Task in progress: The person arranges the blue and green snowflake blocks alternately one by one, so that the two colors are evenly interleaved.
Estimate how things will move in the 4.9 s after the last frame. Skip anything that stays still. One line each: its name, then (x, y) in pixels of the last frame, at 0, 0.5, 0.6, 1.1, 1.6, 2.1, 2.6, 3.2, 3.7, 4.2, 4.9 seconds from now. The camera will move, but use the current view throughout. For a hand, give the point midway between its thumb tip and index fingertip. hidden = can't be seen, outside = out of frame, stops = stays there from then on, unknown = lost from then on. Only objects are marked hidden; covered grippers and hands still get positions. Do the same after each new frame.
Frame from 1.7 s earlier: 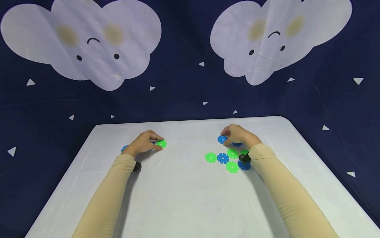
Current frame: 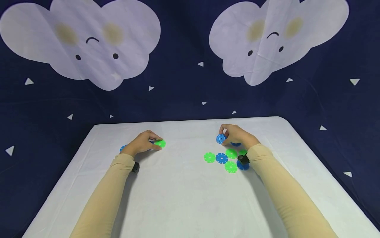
blue snowflake block: (221, 139) (220, 139) (220, 139) (220, 140) (214, 137) (197, 134) (182, 139) (173, 142) stops
right hand: (222, 140) (222, 140) (222, 140) (222, 141) (215, 138) (198, 136) (182, 140) (174, 143) stops

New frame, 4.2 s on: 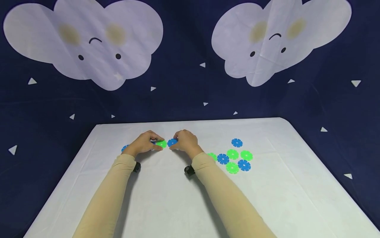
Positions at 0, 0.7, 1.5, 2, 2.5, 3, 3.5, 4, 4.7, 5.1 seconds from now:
left hand: (163, 145) (163, 145) (163, 145) (163, 145) (167, 143) (174, 142) stops
right hand: (173, 144) (173, 144) (173, 144) (173, 143) (187, 146) (204, 149) (211, 157) stops

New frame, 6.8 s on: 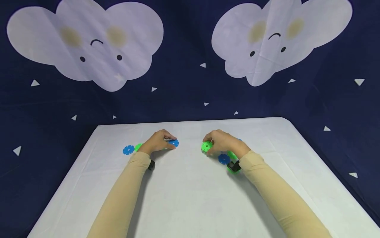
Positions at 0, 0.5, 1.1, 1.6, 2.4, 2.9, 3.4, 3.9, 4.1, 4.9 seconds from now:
green snowflake block: (207, 146) (199, 141) (190, 142) (186, 142) stops
left hand: (176, 143) (176, 144) (176, 143) (176, 143) (176, 143) (176, 143) (177, 143) (179, 142) (181, 141) (188, 142)
right hand: (205, 149) (197, 143) (188, 143) (185, 143) (183, 143) (184, 143) (185, 142) (196, 141) (204, 143) (221, 159)

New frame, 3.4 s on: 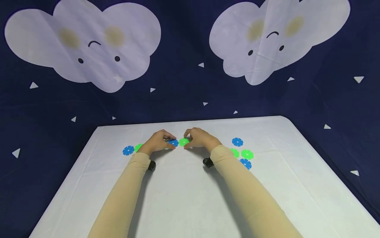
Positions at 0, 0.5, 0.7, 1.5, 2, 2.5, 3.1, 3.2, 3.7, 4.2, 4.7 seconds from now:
left hand: (176, 143) (178, 142) (181, 141) (188, 143) stops
right hand: (185, 143) (196, 141) (203, 143) (221, 159) (221, 161) (221, 160) stops

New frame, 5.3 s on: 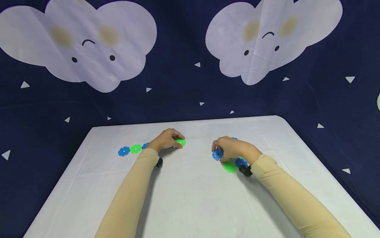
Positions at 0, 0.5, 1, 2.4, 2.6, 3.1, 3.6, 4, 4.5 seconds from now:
blue snowflake block: (217, 154) (214, 151) (205, 144) (191, 141) stops
right hand: (217, 158) (214, 153) (205, 147) (191, 143) (190, 143) (190, 143) (190, 141) (195, 140) (214, 148)

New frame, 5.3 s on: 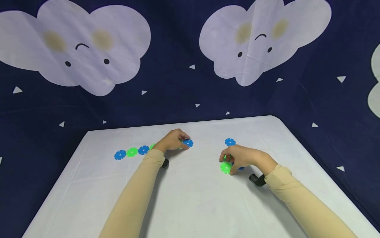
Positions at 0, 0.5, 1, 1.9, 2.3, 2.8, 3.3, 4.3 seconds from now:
green snowflake block: (226, 168) (226, 168) (226, 167) (223, 167) (219, 162) (210, 149) (208, 142) (201, 142)
right hand: (226, 169) (226, 170) (227, 169) (224, 169) (219, 164) (210, 151) (208, 144) (201, 144)

